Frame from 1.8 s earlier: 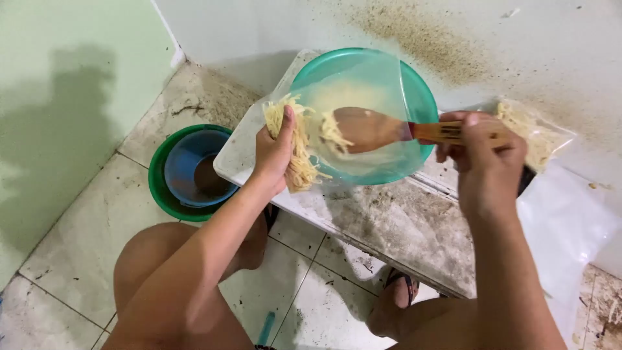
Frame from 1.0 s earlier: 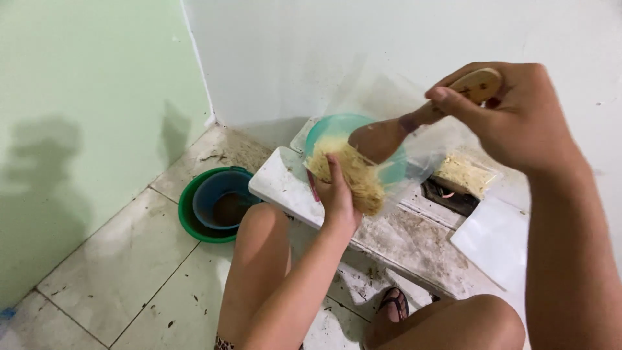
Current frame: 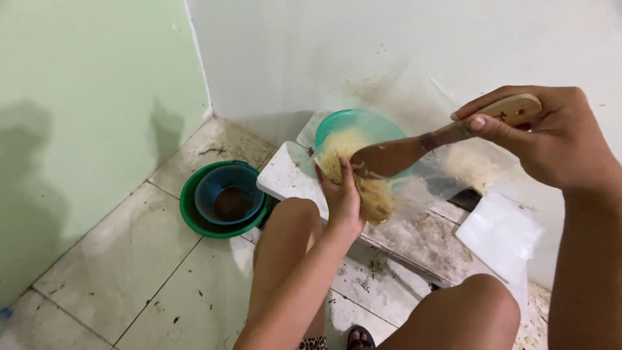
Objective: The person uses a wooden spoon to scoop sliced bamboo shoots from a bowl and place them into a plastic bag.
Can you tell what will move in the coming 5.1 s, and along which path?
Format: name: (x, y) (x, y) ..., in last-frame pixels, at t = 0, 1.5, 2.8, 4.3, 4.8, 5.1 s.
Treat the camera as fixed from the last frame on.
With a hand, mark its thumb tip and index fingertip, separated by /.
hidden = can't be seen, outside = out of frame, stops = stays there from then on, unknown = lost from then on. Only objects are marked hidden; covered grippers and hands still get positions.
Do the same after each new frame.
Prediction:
wooden spoon: (432, 141) (455, 139) (434, 140) (417, 144) (413, 144) (409, 150)
clear plastic bag of bamboo shoots: (389, 163) (388, 127) (344, 101) (342, 114) (340, 111) (338, 111)
left hand: (342, 161)/(324, 158) (361, 119)/(361, 121) (328, 96)/(312, 90) (343, 117)/(316, 103) (337, 112)/(314, 100) (335, 113)/(312, 101)
right hand: (470, 123)/(464, 118) (499, 124)/(494, 120) (452, 145)/(452, 139) (435, 151)/(431, 144) (430, 154)/(426, 144) (425, 156)/(421, 152)

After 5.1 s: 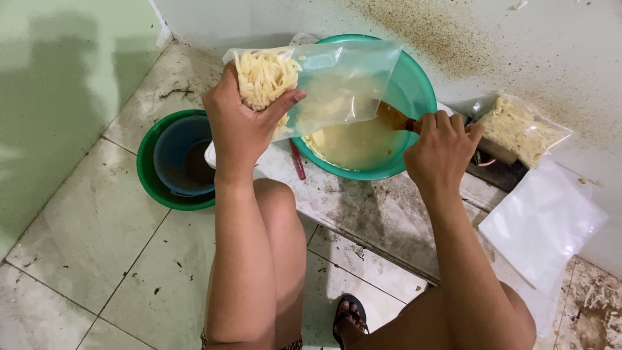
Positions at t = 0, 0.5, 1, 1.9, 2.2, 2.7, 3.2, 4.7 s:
wooden spoon: (410, 124) (383, 142) (374, 147) (399, 146) (399, 150) (427, 198) (440, 179) (410, 194)
clear plastic bag of bamboo shoots: (309, 87) (307, 79) (297, 61) (284, 58) (284, 57) (311, 59) (299, 57) (313, 70)
left hand: (305, 91)/(268, 75) (307, 80)/(269, 69) (246, 65)/(269, 63) (232, 66)/(255, 58) (233, 62)/(258, 57) (258, 53)/(274, 58) (242, 63)/(270, 56) (262, 69)/(276, 56)
right hand: (431, 133)/(425, 126) (408, 137)/(400, 144) (403, 148)/(389, 148) (428, 151)/(418, 142) (424, 157)/(416, 154) (451, 207)/(458, 197) (465, 185)/(467, 190) (438, 200)/(436, 193)

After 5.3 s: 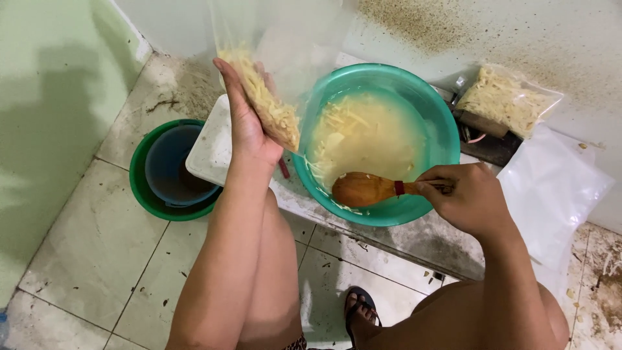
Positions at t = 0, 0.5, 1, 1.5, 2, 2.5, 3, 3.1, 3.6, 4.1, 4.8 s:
wooden spoon: (397, 188) (404, 173) (391, 179) (402, 171) (410, 185) (408, 186) (413, 167) (412, 168) (393, 174) (429, 137) (426, 130)
clear plastic bag of bamboo shoots: (274, 68) (277, 73) (284, 70) (282, 71) (283, 77) (281, 77) (280, 77) (280, 77) (272, 77) (279, 77) (300, 79)
left hand: (217, 76)/(245, 60) (221, 86)/(256, 67) (222, 90)/(249, 65) (220, 90)/(246, 66) (220, 90)/(248, 67) (220, 91)/(247, 66) (217, 89)/(247, 67) (217, 89)/(246, 67) (216, 92)/(245, 64) (220, 91)/(253, 65) (235, 88)/(261, 65)
right hand: (424, 188)/(424, 182) (432, 177)/(431, 168) (422, 182)/(420, 171) (428, 173)/(429, 164) (442, 186)/(434, 178) (433, 188)/(433, 181) (441, 171)/(442, 161) (443, 172)/(440, 160) (418, 175)/(420, 166) (454, 143)/(451, 136) (446, 140)/(439, 131)

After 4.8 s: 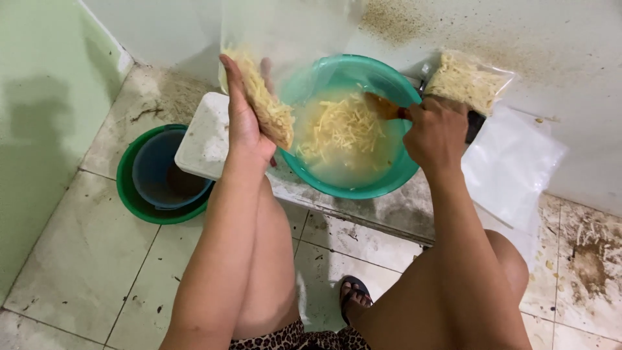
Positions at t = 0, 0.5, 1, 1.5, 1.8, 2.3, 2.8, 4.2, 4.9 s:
wooden spoon: (399, 112) (379, 137) (375, 150) (421, 121) (404, 136) (366, 151) (367, 153) (359, 151) (364, 145)
clear plastic bag of bamboo shoots: (282, 66) (286, 66) (282, 70) (297, 74) (304, 75) (288, 78) stops
spoonful of sliced bamboo shoots: hidden hidden hidden hidden hidden hidden (317, 164) (315, 161) (315, 149)
left hand: (224, 70)/(245, 58) (222, 70)/(255, 57) (219, 73)/(245, 59) (227, 71)/(264, 65) (236, 69)/(266, 69) (223, 73)/(257, 74) stops
right hand: (417, 119)/(411, 112) (407, 143)/(391, 134) (399, 145)/(386, 146) (453, 120)/(433, 120) (432, 131)/(415, 130) (392, 152)/(378, 150) (391, 148)/(379, 149) (388, 147)/(372, 148) (385, 145)/(378, 143)

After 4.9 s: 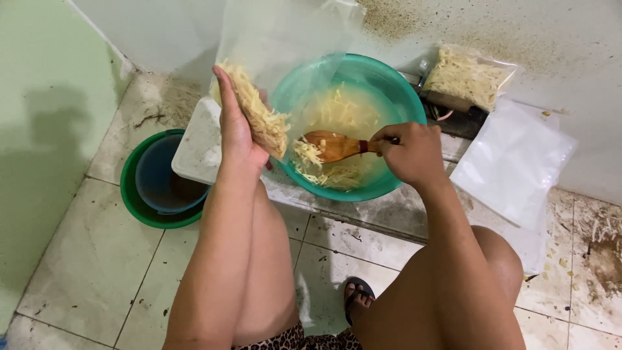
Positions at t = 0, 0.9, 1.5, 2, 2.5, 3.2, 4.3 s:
wooden spoon: (360, 147) (350, 153) (467, 83) (530, 46) (531, 61) (498, 68) (407, 58)
clear plastic bag of bamboo shoots: (280, 78) (295, 77) (300, 79) (330, 87) (337, 93) (342, 101) (355, 91)
spoonful of sliced bamboo shoots: (309, 152) (303, 161) (403, 61) (436, 13) (430, 28) (399, 48) (314, 78)
left hand: (214, 77)/(249, 73) (220, 67)/(254, 84) (236, 71)/(258, 84) (262, 77)/(286, 97) (267, 77)/(292, 102) (279, 79)/(303, 103) (314, 105)/(310, 95)
right hand: (382, 146)/(375, 144) (374, 149)/(365, 151) (490, 97)/(485, 86) (573, 62)/(553, 45) (577, 81)/(562, 55) (534, 83)/(523, 64) (467, 48)/(497, 17)

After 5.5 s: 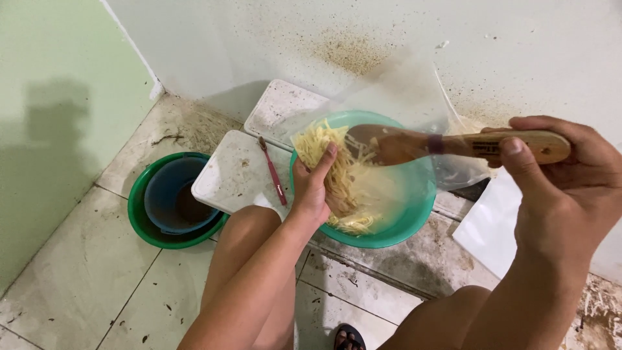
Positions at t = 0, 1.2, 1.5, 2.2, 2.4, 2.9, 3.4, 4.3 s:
wooden spoon: (445, 145) (453, 137) (446, 140) (438, 136) (433, 134) (444, 135) (489, 143) (451, 138)
spoonful of sliced bamboo shoots: (358, 151) (360, 146) (354, 145) (355, 139) (351, 134) (354, 133) (348, 139) (361, 140)
left hand: (332, 150)/(327, 139) (320, 144)/(326, 145) (315, 143)/(324, 150) (328, 147)/(326, 140) (351, 161)/(339, 138) (347, 159)/(335, 140) (327, 144)/(334, 134) (340, 154)/(343, 141)
right hand: (509, 142)/(526, 123) (521, 139)/(536, 124) (517, 137)/(524, 120) (497, 139)/(510, 121) (489, 140)/(502, 122) (503, 145)/(517, 123) (567, 150)/(575, 130) (515, 141)/(529, 123)

